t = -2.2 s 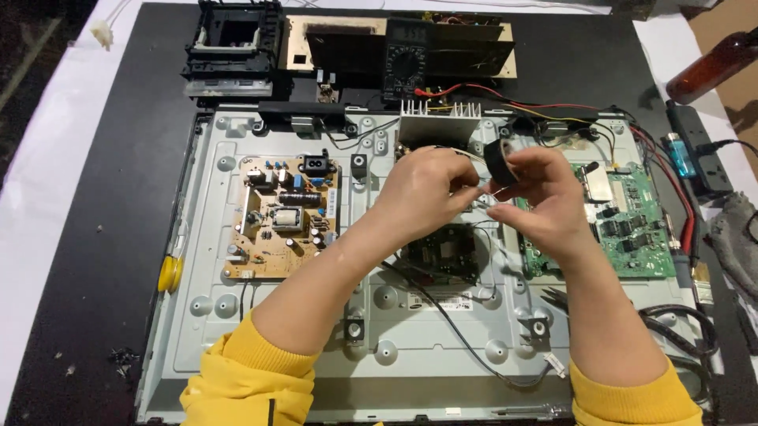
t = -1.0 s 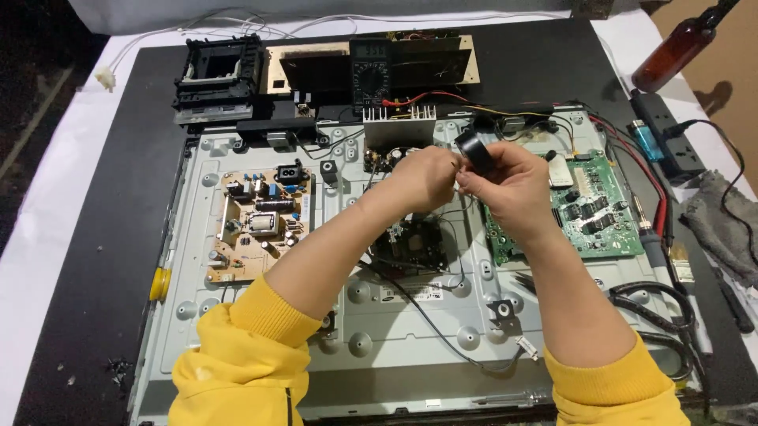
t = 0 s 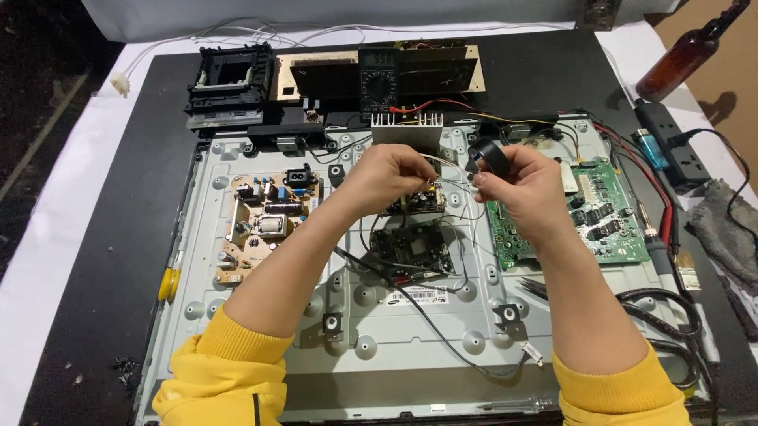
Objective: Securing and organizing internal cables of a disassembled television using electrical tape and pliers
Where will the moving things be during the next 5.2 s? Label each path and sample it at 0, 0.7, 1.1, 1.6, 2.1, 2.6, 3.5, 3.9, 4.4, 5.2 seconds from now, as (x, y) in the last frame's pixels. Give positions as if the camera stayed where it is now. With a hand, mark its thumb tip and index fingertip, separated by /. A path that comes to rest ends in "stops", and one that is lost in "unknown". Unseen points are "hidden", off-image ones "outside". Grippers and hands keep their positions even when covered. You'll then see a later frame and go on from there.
black electrical tape roll: (490, 159) (491, 159) (493, 159) (490, 160) (485, 158) (487, 158) (491, 159) (491, 163) (489, 166) (467, 152)
thin white wire: (452, 181) (461, 170) (470, 174) (471, 171) (457, 166) (458, 165) (451, 163) (453, 165) (467, 173) (454, 163)
left hand: (424, 188)/(434, 179) (438, 148)/(448, 142) (455, 169)/(464, 176) (468, 162)/(470, 157) (434, 156)/(445, 148) (441, 152)/(453, 143) (427, 155)/(432, 152) (430, 153)/(433, 155) (457, 180)/(461, 165) (451, 160)/(450, 160)
right hand: (475, 175)/(483, 162) (477, 178)/(486, 165) (479, 178)/(487, 165) (478, 178)/(485, 166) (473, 179)/(481, 166) (473, 178)/(481, 165) (474, 175)/(487, 163) (473, 178)/(485, 166) (472, 186)/(480, 173) (464, 174)/(463, 159)

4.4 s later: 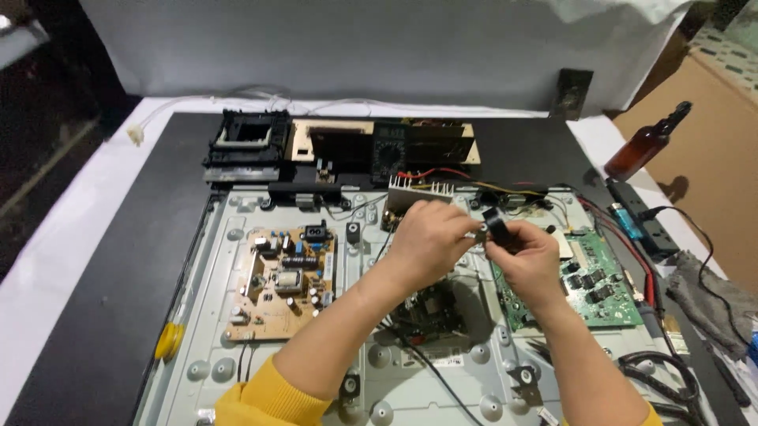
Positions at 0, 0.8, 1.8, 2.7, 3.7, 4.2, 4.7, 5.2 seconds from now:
black electrical tape roll: (497, 228) (472, 215) (491, 213) (485, 220) stops
thin white wire: (480, 234) (465, 224) (471, 213) (466, 226) stops
left hand: (473, 240)/(477, 227) (469, 222)/(469, 222) (456, 215)/(457, 211) (455, 230)/(453, 231) (457, 227)/(461, 227) (462, 229)/(464, 230) (455, 227)/(459, 228) (455, 225)/(459, 224)
right hand: (482, 245)/(489, 234) (470, 234)/(469, 222) (480, 228)/(482, 217) (475, 235)/(475, 223) (466, 234)/(475, 226) stops

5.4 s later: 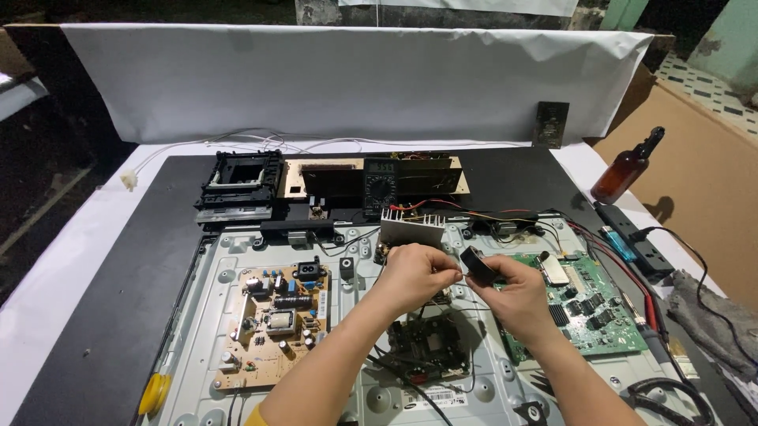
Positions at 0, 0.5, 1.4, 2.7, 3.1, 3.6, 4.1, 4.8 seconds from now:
black electrical tape roll: (477, 265) (478, 265) (478, 262) (469, 246) (466, 253) (471, 259) (464, 258) (457, 256)
thin white wire: (463, 277) (461, 275) (462, 269) (470, 268) (475, 273) (479, 273) (476, 277) (471, 270)
left hand: (453, 277)/(457, 274) (451, 278)/(457, 274) (453, 263)/(456, 267) (460, 274)/(462, 271) (465, 280)/(467, 278) (468, 281)/(469, 281) stops
right hand: (461, 280)/(469, 273) (467, 281)/(473, 267) (469, 277)/(474, 264) (476, 271)/(481, 251) (478, 271)/(477, 261) (486, 258)/(486, 259) (474, 264)/(479, 266) (472, 265)/(474, 264)

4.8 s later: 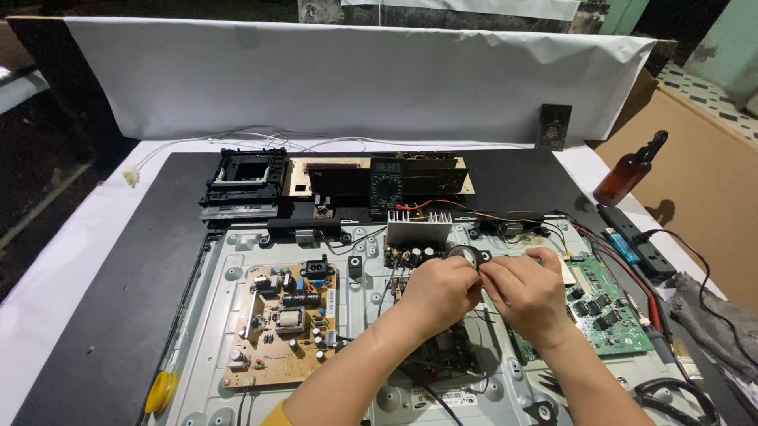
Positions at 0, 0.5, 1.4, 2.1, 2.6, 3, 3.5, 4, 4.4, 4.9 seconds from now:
black electrical tape roll: (464, 258) (478, 271) (474, 264) (480, 274) (492, 278) (496, 280) (489, 268) (518, 259) (491, 283) (513, 244)
thin white wire: (478, 272) (496, 263) (482, 277) (489, 284) (489, 298) (487, 300) (480, 292) (471, 266) stops
left hand: (472, 281)/(474, 287) (481, 295)/(472, 299) (478, 285)/(471, 294) (479, 291)/(475, 303) (479, 296)/(480, 303) (477, 298)/(480, 302) (471, 291)/(476, 290) (459, 267)/(465, 265) (456, 262)/(457, 263) (462, 266)/(465, 264)
right hand: (478, 266)/(481, 266) (529, 248)/(522, 251) (480, 267)/(485, 270) (489, 261)/(494, 265) (497, 259)/(499, 262) (543, 238)/(527, 235) (490, 280)/(484, 250) (508, 284)/(522, 269) (486, 307)/(488, 298) (513, 235)/(513, 218)

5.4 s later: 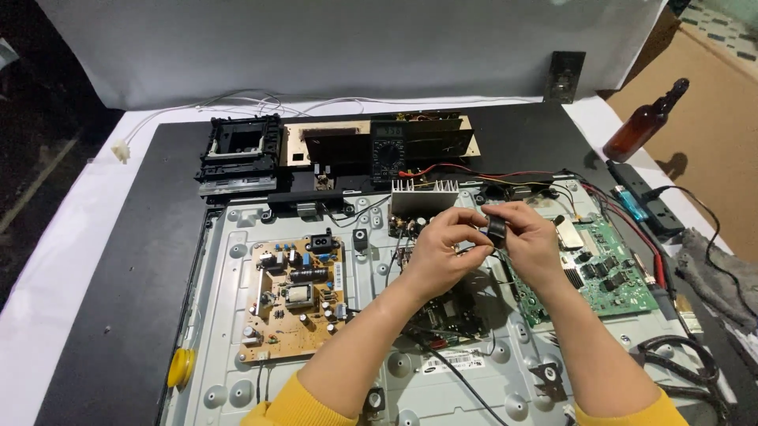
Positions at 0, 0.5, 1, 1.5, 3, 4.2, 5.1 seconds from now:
black electrical tape roll: (495, 230) (492, 229) (476, 242) (460, 256) hidden hidden hidden
thin white wire: (490, 246) (486, 242) (488, 229) (485, 231) stops
left hand: (488, 249)/(490, 245) (484, 245)/(484, 239) (479, 238)/(478, 231) (478, 233)/(477, 223) (471, 231)/(477, 225) (468, 238)/(483, 224) (471, 243)/(483, 228)
right hand: (494, 223)/(484, 208) (497, 221)/(493, 209) (498, 233)/(509, 228) (490, 234)/(490, 233) stops

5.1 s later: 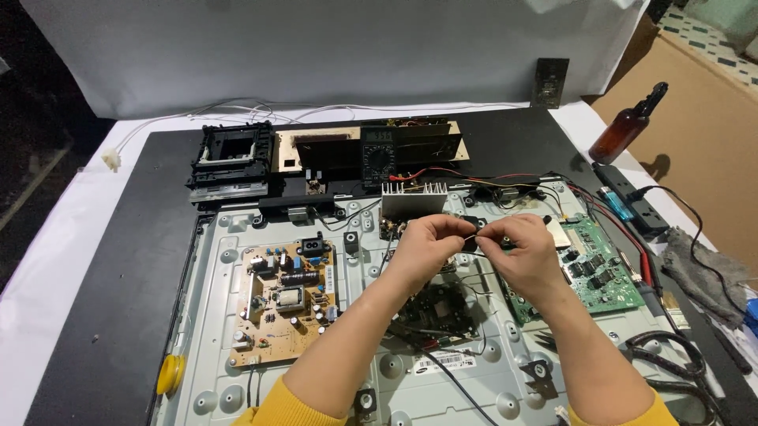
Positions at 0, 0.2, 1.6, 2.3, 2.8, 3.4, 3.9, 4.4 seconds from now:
left hand: (459, 243)/(472, 229) (459, 242)/(472, 228) (465, 244)/(473, 233) (468, 246)/(474, 234) (469, 242)/(468, 243) (472, 254)/(469, 234) (458, 248)/(464, 229) (456, 242)/(466, 235)

